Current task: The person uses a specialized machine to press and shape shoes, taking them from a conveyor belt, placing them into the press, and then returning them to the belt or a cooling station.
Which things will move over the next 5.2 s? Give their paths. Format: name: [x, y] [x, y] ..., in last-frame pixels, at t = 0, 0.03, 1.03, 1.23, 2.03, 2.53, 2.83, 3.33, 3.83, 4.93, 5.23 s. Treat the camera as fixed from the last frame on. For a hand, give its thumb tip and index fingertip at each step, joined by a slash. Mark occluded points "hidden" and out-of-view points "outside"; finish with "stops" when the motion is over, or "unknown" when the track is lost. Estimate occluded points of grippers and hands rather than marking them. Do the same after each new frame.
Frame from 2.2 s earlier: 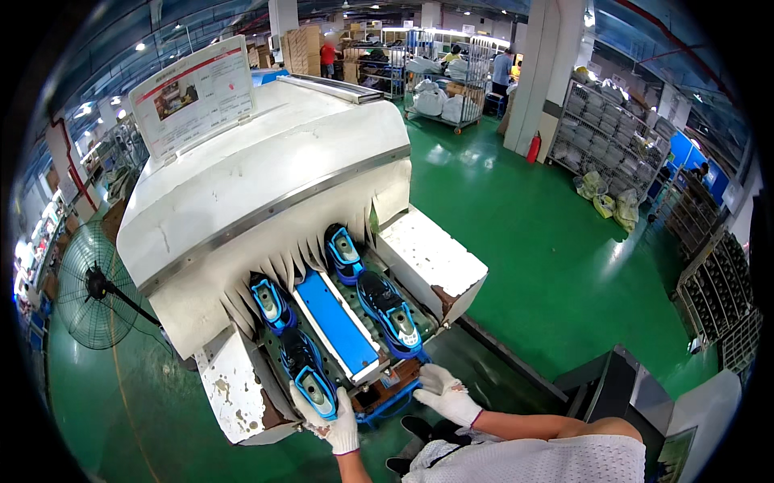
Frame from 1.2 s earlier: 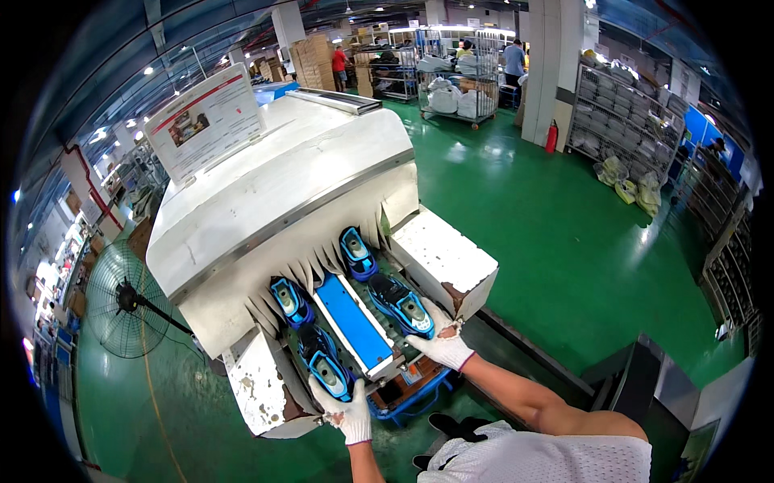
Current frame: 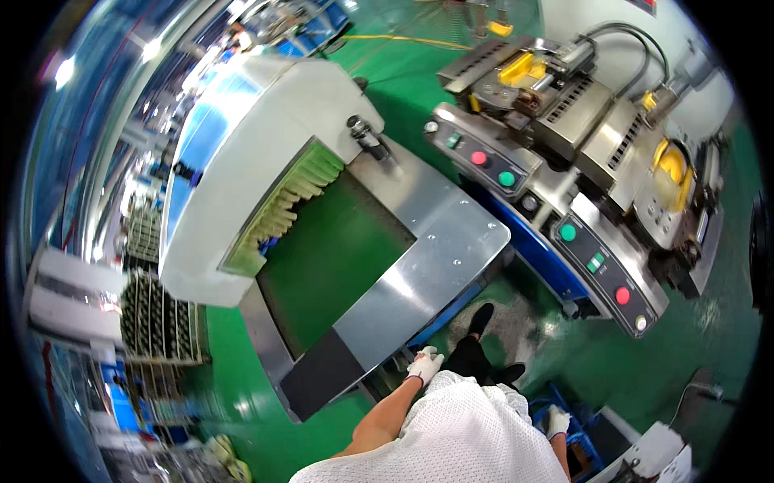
black and blue sneaker: [266, 245] [266, 245] [266, 245] [274, 249] [320, 268] [419, 223] [468, 231] [444, 255] [381, 249] [346, 241] [346, 241]
left hand: [439, 357]/[431, 350] [439, 357]/[431, 350] [268, 254]/[264, 256] [274, 272]/[271, 275] [315, 281]/[312, 276] [421, 253]/[418, 243] [485, 272]/[484, 258] [436, 289]/[425, 274] [380, 334]/[373, 330] [420, 314]/[405, 297] [462, 264]/[451, 243]
right hand: [551, 405]/[548, 408] [550, 405]/[549, 409] [534, 371]/[541, 378] [528, 352]/[534, 358] [429, 293]/[440, 286] [436, 279]/[447, 246] [475, 279]/[481, 258] [456, 277]/[471, 262] [396, 257]/[411, 251] [446, 263]/[448, 239] [455, 234]/[459, 213]

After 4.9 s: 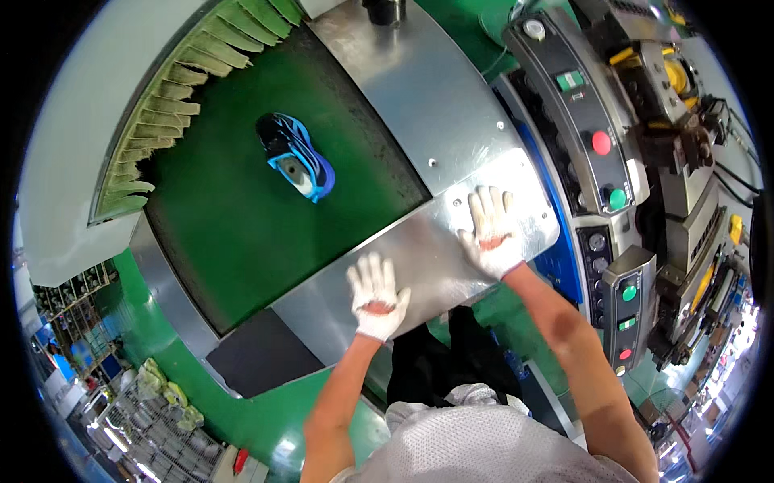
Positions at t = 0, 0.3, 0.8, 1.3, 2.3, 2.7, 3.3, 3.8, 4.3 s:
black rectangular mat: [264, 354] [264, 354] [264, 354] [264, 354] [264, 354] [258, 355] [258, 353] [262, 352] [373, 287]
left hand: [406, 292]/[386, 261] [486, 241]/[477, 203] [404, 296]/[396, 267] [369, 315]/[357, 291] [323, 354]/[315, 353] [328, 343]/[324, 347] [317, 350]/[313, 351] [328, 341]/[324, 338] [476, 263]/[467, 265]
right hand: [465, 233]/[476, 196] [485, 190]/[500, 160] [445, 251]/[465, 220] [396, 291]/[406, 257] [333, 326]/[313, 310] [294, 317]/[295, 311] [296, 325]/[302, 314] [306, 315]/[304, 309] [448, 233]/[453, 222]

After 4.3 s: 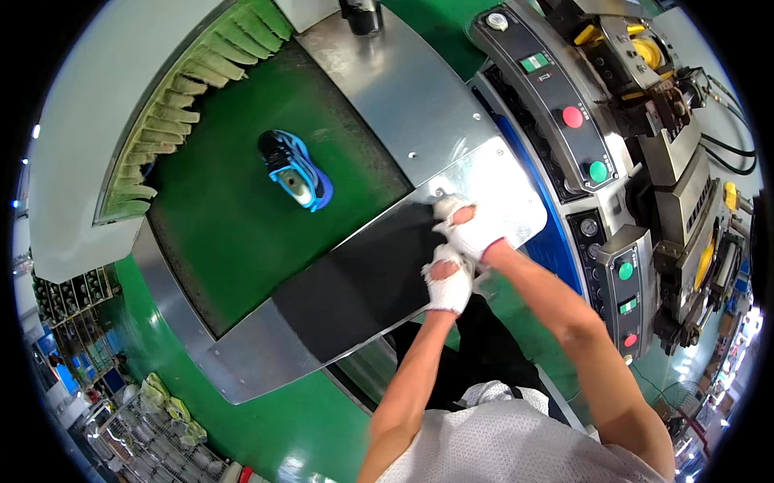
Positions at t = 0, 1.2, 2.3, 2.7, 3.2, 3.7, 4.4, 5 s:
black rectangular mat: [363, 281] [446, 223] [461, 203] [447, 226] [349, 279] [308, 313] [311, 321] [243, 392]
left hand: [466, 257]/[458, 259] [428, 262]/[417, 229] [449, 248]/[433, 215] [457, 265]/[443, 232] [378, 300]/[356, 276] [355, 339]/[332, 337] [352, 338]/[348, 344] [309, 371]/[307, 376]
right hand: [436, 228]/[441, 217] [449, 223]/[458, 185] [466, 218]/[476, 179] [472, 236]/[486, 195] [413, 258]/[422, 218] [345, 280]/[329, 256] [307, 284]/[305, 274] [266, 324]/[260, 321]

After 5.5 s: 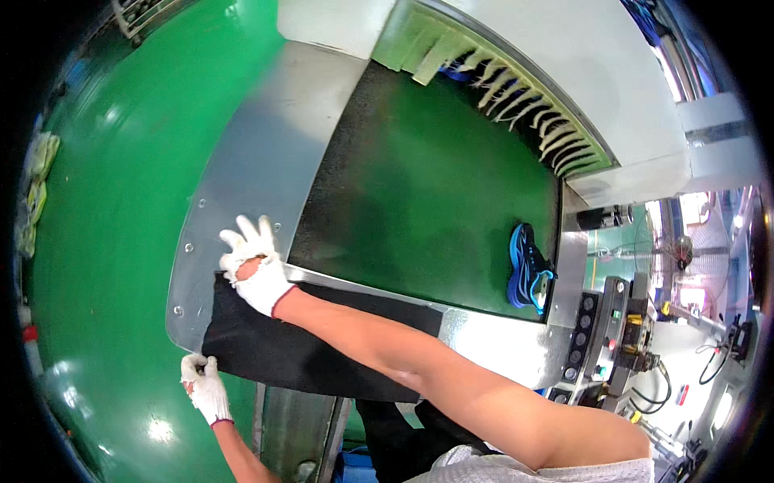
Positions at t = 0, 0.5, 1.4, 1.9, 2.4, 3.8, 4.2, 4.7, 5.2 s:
black rectangular mat: [317, 342] [334, 334] [340, 337] stops
left hand: [208, 360]/[203, 364] [351, 388]/[346, 368] [542, 369]/[550, 354] [542, 309]/[546, 293] [546, 340]/[549, 327] [499, 343]/[509, 320] [499, 375]/[511, 355] [438, 366]/[440, 340] [424, 382]/[433, 352]
right hand: [229, 269]/[231, 263] [407, 376]/[413, 340] [545, 362]/[555, 352] [546, 308]/[554, 296] [551, 340]/[563, 330] [522, 332]/[512, 320] [522, 362]/[507, 353] [462, 347]/[448, 339] [452, 366]/[444, 354]

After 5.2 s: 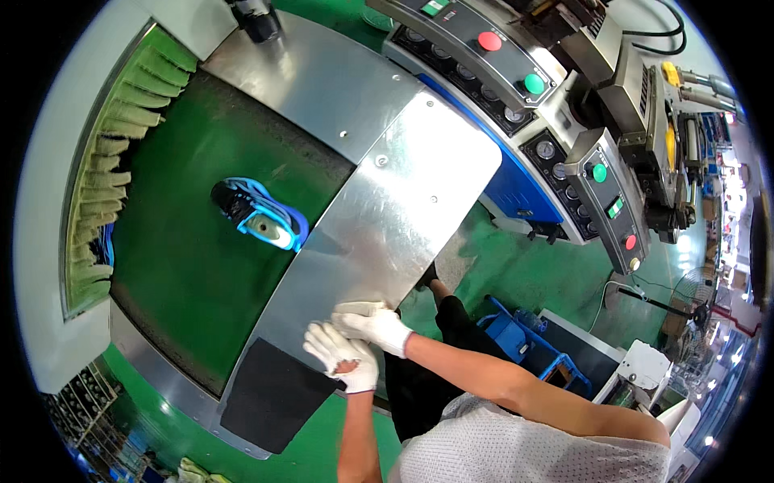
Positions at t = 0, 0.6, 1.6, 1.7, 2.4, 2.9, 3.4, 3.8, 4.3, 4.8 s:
left hand: [355, 340]/[324, 324] [492, 160]/[479, 137] [315, 306]/[285, 297] [309, 307]/[280, 298] [384, 291]/[363, 274] [415, 241]/[405, 220] [410, 245]/[393, 226] [393, 273]/[380, 251] [279, 240]/[234, 227] [290, 203]/[279, 199]
right hand: [344, 319]/[337, 309] [500, 136]/[491, 134] [356, 198]/[350, 195] [352, 196]/[345, 192] [451, 191]/[441, 192] [426, 171]/[427, 149] [435, 136]/[427, 120] [406, 243]/[394, 224] [532, 274]/[536, 258] [529, 306]/[537, 290]

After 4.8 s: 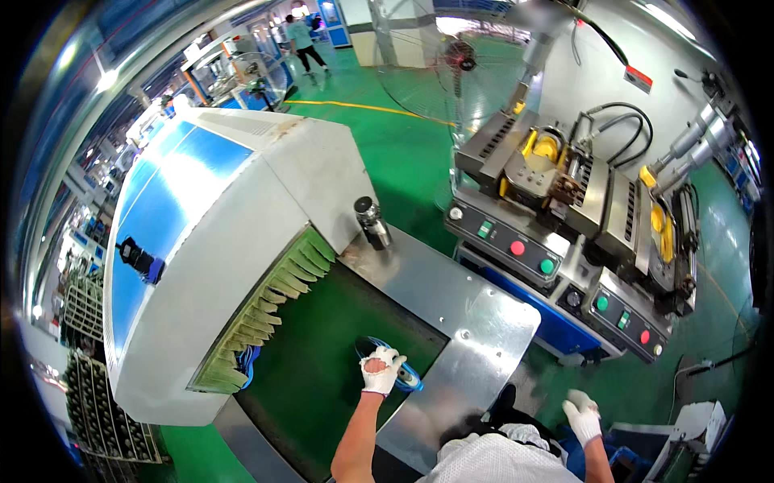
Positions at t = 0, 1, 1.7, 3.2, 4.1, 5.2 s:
black and blue sneaker: [388, 363] [684, 254] [670, 232] hidden [690, 193] [690, 193]
black and blue sneaker: [248, 363] [248, 363] [248, 363] [324, 378] [565, 164] [563, 159]
left hand: [406, 360]/[398, 357] [614, 316]/[624, 290] [518, 361]/[503, 351] [330, 387]/[324, 383] [515, 299]/[503, 278] [458, 392]/[442, 391]
right hand: [566, 407]/[574, 397] [672, 270]/[671, 268] [653, 236]/[656, 237] [470, 400]/[479, 375] [564, 167]/[564, 165] [545, 149]/[546, 150]

